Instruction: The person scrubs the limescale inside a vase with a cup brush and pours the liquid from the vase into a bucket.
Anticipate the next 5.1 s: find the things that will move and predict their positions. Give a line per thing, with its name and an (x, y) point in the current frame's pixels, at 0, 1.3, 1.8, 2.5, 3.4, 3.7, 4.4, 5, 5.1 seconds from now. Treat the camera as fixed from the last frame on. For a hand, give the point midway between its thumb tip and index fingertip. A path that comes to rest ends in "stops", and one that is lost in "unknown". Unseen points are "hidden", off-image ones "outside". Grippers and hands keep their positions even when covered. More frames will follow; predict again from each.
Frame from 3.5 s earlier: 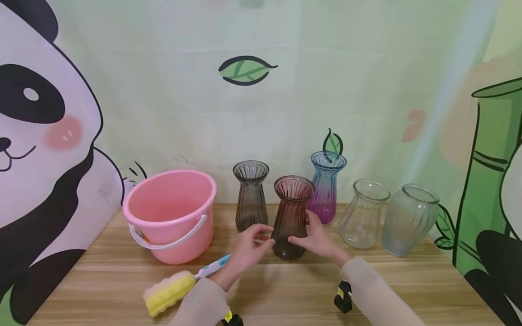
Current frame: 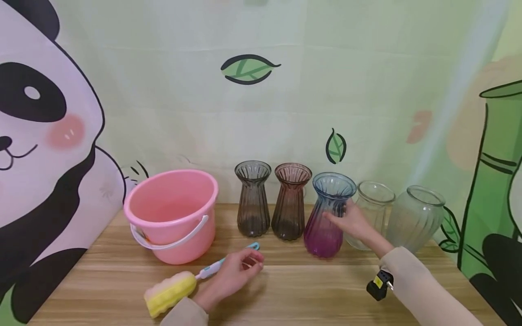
blue and purple glass vase: (328, 216) (278, 253) stops
cup brush with yellow sponge and blue handle: (203, 274) (203, 274) (203, 274) (200, 273) (200, 256) (204, 243) (174, 187) (220, 196) (221, 195)
left hand: (260, 255) (272, 243) (253, 233) (255, 243) (235, 194) (207, 174) (100, 169) (148, 163) (153, 159)
right hand: (324, 201) (274, 237) (279, 246) (277, 259) stops

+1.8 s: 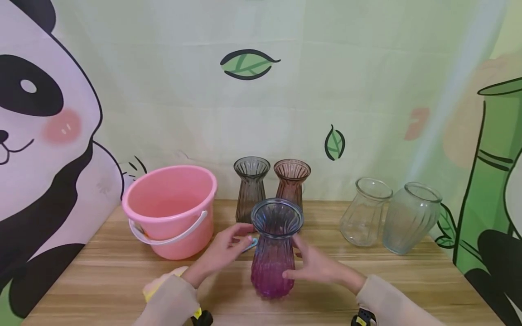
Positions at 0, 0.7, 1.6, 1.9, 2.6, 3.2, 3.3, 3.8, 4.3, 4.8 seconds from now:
cup brush with yellow sponge and blue handle: (198, 270) (199, 269) (199, 251) (203, 238) (173, 182) (219, 191) (220, 191) (242, 186) (264, 198) (274, 226)
left hand: (252, 229) (254, 239) (234, 190) (206, 169) (99, 163) (146, 157) (152, 153) (200, 135) (250, 141) (270, 174)
right hand: (277, 242) (276, 254) stops

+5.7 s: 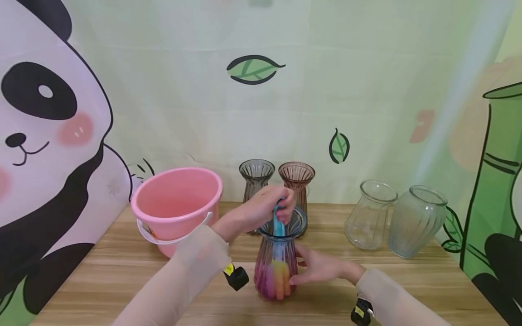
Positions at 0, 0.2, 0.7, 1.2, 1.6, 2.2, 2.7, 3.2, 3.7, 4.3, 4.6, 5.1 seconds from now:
cup brush with yellow sponge and blue handle: (279, 248) (278, 249) (278, 221) (278, 226) (278, 248) (277, 246) (275, 206) (277, 225) (279, 248) (278, 241) (273, 208) (277, 235)
left hand: (280, 197) (278, 195) (278, 165) (279, 170) (284, 193) (280, 188) (274, 148) (276, 169) (282, 195) (279, 182) (273, 152) (278, 180)

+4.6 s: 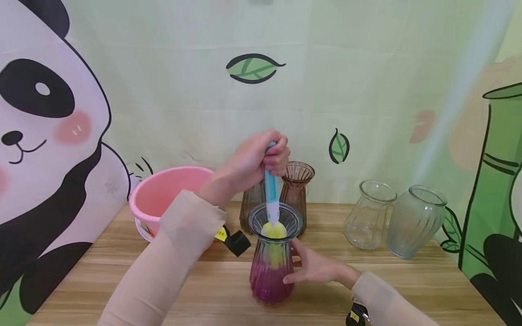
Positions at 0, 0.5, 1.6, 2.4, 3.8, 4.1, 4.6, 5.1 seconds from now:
cup brush with yellow sponge and blue handle: (272, 208) (276, 235) (276, 228) (278, 248) (276, 210) (279, 230) (279, 250) (279, 246)
left hand: (272, 152) (278, 180) (277, 170) (281, 190) (280, 152) (284, 177) (285, 196) (283, 188)

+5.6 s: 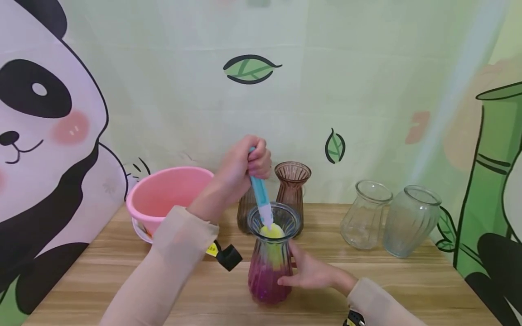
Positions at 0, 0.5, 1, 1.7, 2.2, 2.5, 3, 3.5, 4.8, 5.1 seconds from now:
cup brush with yellow sponge and blue handle: (264, 211) (257, 199) (246, 191) (159, 180) (171, 239) (176, 249) (199, 250) (194, 270) (199, 271) (199, 271)
left hand: (255, 153) (236, 139) (210, 131) (71, 131) (176, 169) (216, 187) (243, 204) (250, 228) (187, 206) (142, 192)

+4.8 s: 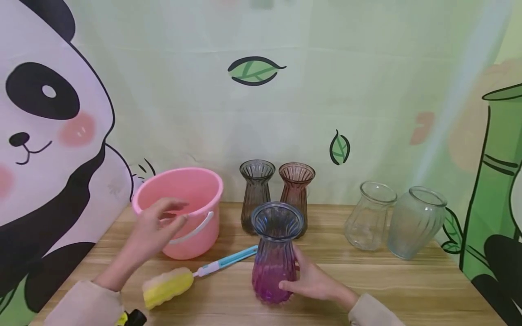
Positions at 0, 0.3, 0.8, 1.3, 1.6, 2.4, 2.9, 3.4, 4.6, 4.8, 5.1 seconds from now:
blue and purple glass vase: (275, 254) (275, 253) (274, 252) (263, 238) (247, 204) (239, 173) (235, 169) (234, 168) (248, 207) (258, 220) (269, 232)
left hand: (192, 206) (148, 192) (142, 197) (142, 198) (142, 198) (142, 197) (142, 198) (142, 198) (245, 202) (255, 214) (265, 223)
right hand: (277, 251) (273, 251) (270, 251) (264, 236) (259, 213) (241, 170) (237, 167) (238, 166) (253, 212) (260, 223) (268, 233)

